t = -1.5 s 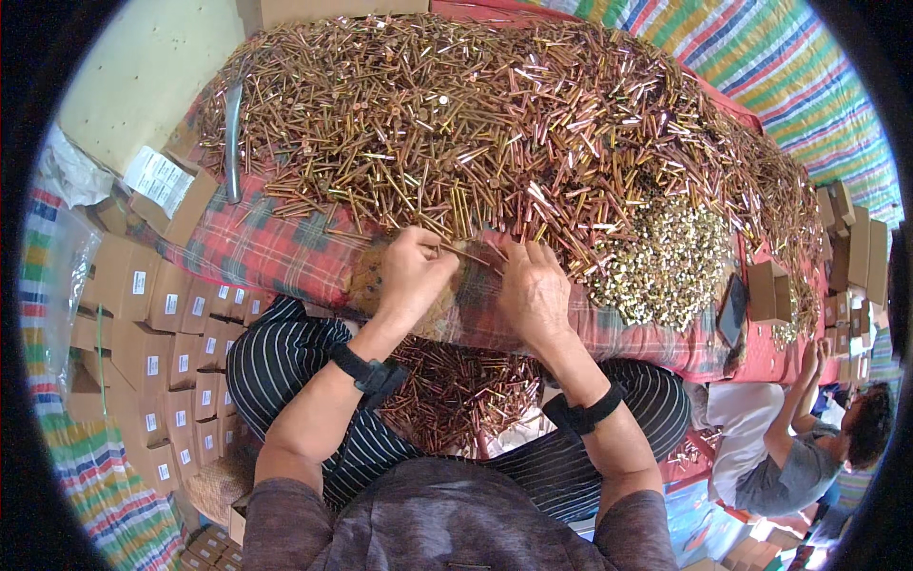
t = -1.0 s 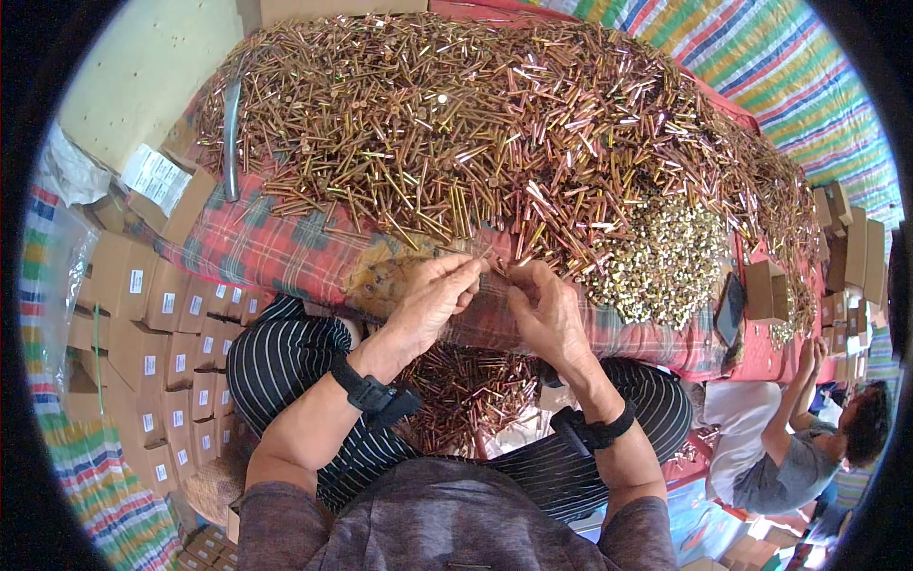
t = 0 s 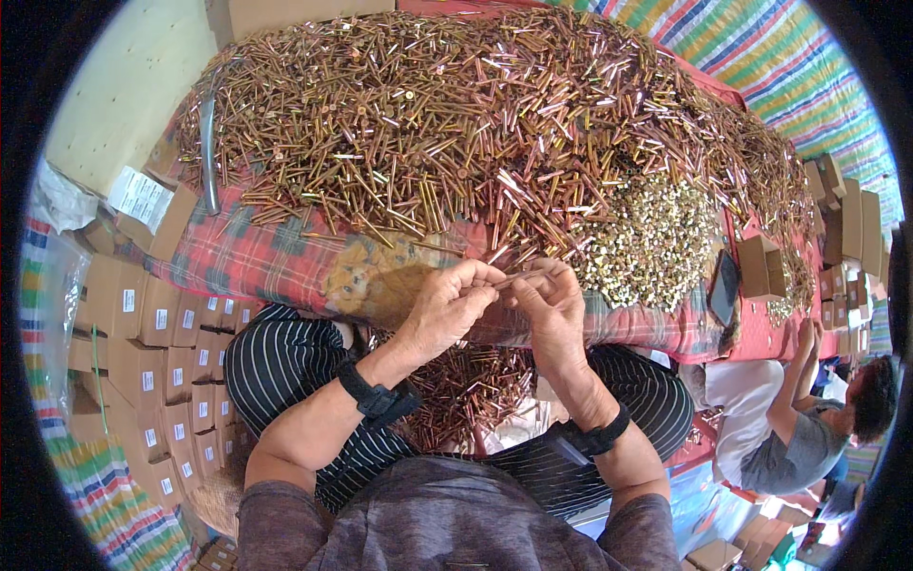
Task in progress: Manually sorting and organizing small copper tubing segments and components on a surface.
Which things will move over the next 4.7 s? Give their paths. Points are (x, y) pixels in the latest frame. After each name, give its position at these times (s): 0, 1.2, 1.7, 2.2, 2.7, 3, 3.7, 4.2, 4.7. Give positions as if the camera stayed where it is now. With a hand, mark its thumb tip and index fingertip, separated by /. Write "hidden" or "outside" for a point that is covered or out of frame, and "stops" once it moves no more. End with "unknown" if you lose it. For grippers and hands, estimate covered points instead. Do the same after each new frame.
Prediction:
copper tube sleeve: (525, 276) (501, 278) (491, 275) (483, 269) (484, 269) (485, 269) (489, 280) (488, 272) (503, 300)
left hand: (497, 293)/(504, 284) (496, 285)/(503, 284) (495, 290)/(493, 291) (496, 300)/(497, 300) (453, 267)/(461, 254) (443, 255)/(447, 246) (452, 244)/(447, 242) (461, 250)/(452, 246) (497, 296)/(502, 296)
right hand: (517, 282)/(529, 264) (529, 284)/(525, 279) (511, 296)/(513, 291) (509, 296)/(516, 299) (511, 288)/(513, 279) (515, 292)/(509, 277) (515, 300)/(511, 289) (524, 299)/(522, 288) (524, 298)/(525, 291)

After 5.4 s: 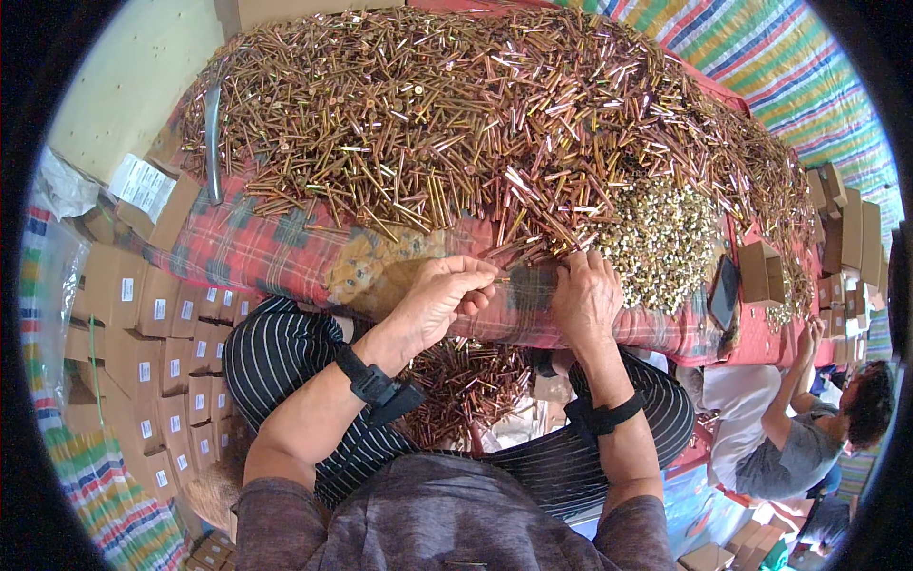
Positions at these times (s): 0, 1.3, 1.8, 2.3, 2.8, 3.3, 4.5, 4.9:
copper tube sleeve: (499, 278) (507, 283) (493, 356) hidden hidden hidden hidden hidden
brass-colored bolt: hidden hidden hidden hidden (477, 241) (508, 267) (507, 270) (514, 283)
copper tube sleeve: hidden hidden hidden hidden hidden (539, 259) (494, 273) (502, 277)
left hand: (488, 274)/(491, 273) (505, 286)/(506, 285) (497, 299)/(490, 299) (448, 217)/(428, 219) (467, 259)/(457, 250) (496, 274)/(509, 269) (495, 277)/(502, 273) (504, 282)/(504, 286)
right hand: (570, 271)/(573, 269) (519, 288)/(525, 298) (520, 291)/(529, 301) (531, 281)/(541, 289) (540, 249)/(539, 236) (568, 251)/(565, 248) (568, 274)/(571, 272) (531, 286)/(528, 280)

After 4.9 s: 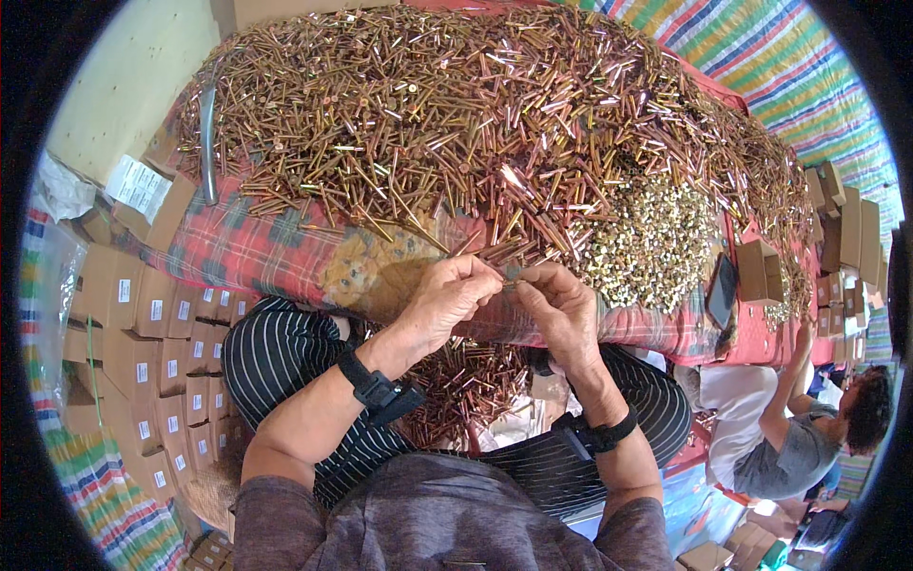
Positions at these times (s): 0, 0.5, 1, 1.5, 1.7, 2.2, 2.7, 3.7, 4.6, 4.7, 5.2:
brass-colored bolt: hidden hidden hidden hidden hidden (453, 239) (501, 273) (503, 276) stops
copper tube sleeve: hidden hidden hidden hidden hidden (542, 237) (538, 245) (524, 269) (488, 279) stops
left hand: (498, 281)/(498, 284) (501, 284)/(494, 291) (502, 294)/(497, 296) (493, 311)/(492, 302) (466, 257)/(463, 241) (443, 250)/(439, 244) (486, 279)/(499, 277) (496, 278)/(499, 271) (490, 276)/(495, 277) (489, 276)/(494, 278) (492, 284)/(495, 283)
right hand: (525, 284)/(522, 278) (514, 291)/(512, 287) (518, 283)/(521, 293) (528, 283)/(542, 289) (564, 243)/(574, 235) (521, 262)/(525, 255) (533, 268)/(543, 230) (534, 273)/(548, 257) (567, 280)/(566, 267) (570, 284)/(568, 269) (536, 281)/(535, 274)

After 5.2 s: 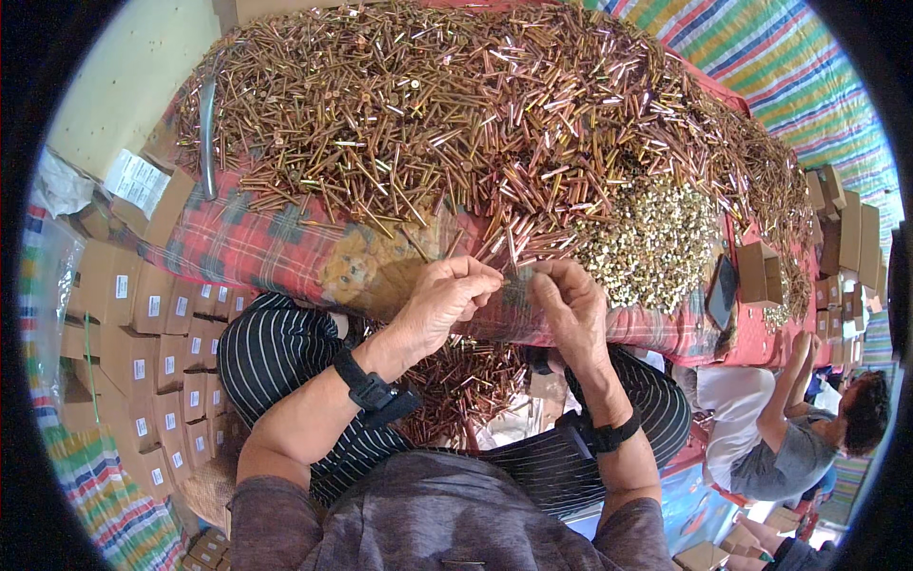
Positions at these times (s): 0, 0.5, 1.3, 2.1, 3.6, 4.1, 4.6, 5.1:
bolt with copper sleeve: hidden hidden (448, 255) (497, 262) (503, 269) (502, 279) stops
left hand: (494, 282)/(497, 281) (501, 287)/(501, 287) (508, 323)/(506, 322) (483, 264)/(488, 260) (486, 276)/(488, 276) (491, 283)/(494, 286) (494, 298)/(492, 301) (493, 303)/(495, 304)
right hand: (538, 280)/(537, 273) (517, 291)/(517, 287) (511, 295)/(520, 309) (533, 287)/(522, 265) (555, 282)/(553, 277) (510, 291)/(509, 286) (509, 289)/(517, 308) (508, 293)/(505, 303)

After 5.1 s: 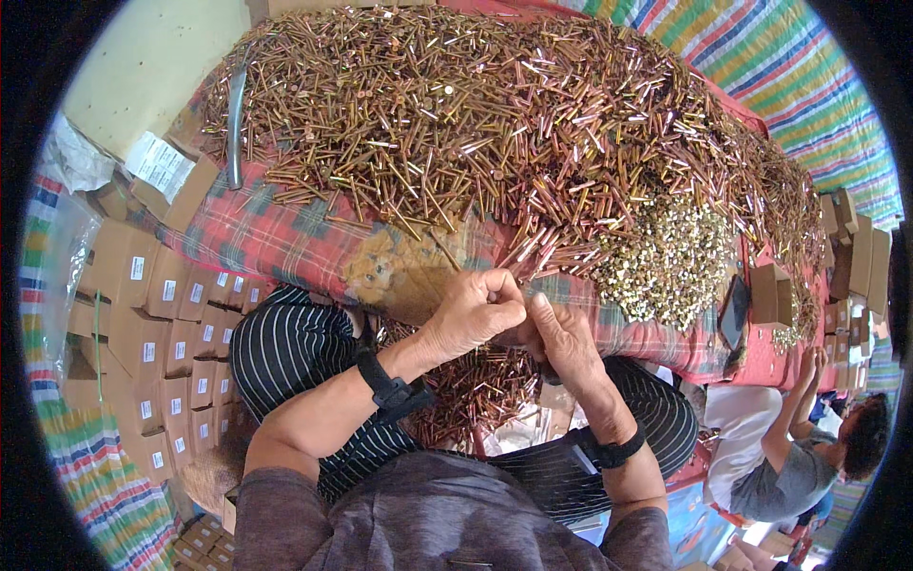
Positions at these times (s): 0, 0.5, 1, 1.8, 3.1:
left hand: (516, 310)/(518, 311) (520, 339)/(524, 334) (322, 311)/(304, 296) (336, 370)/(284, 365) (449, 257)/(454, 246)
right hand: (532, 301)/(527, 311) (528, 297)/(524, 328) (546, 294)/(558, 316) (542, 297)/(566, 320) (518, 283)/(511, 267)

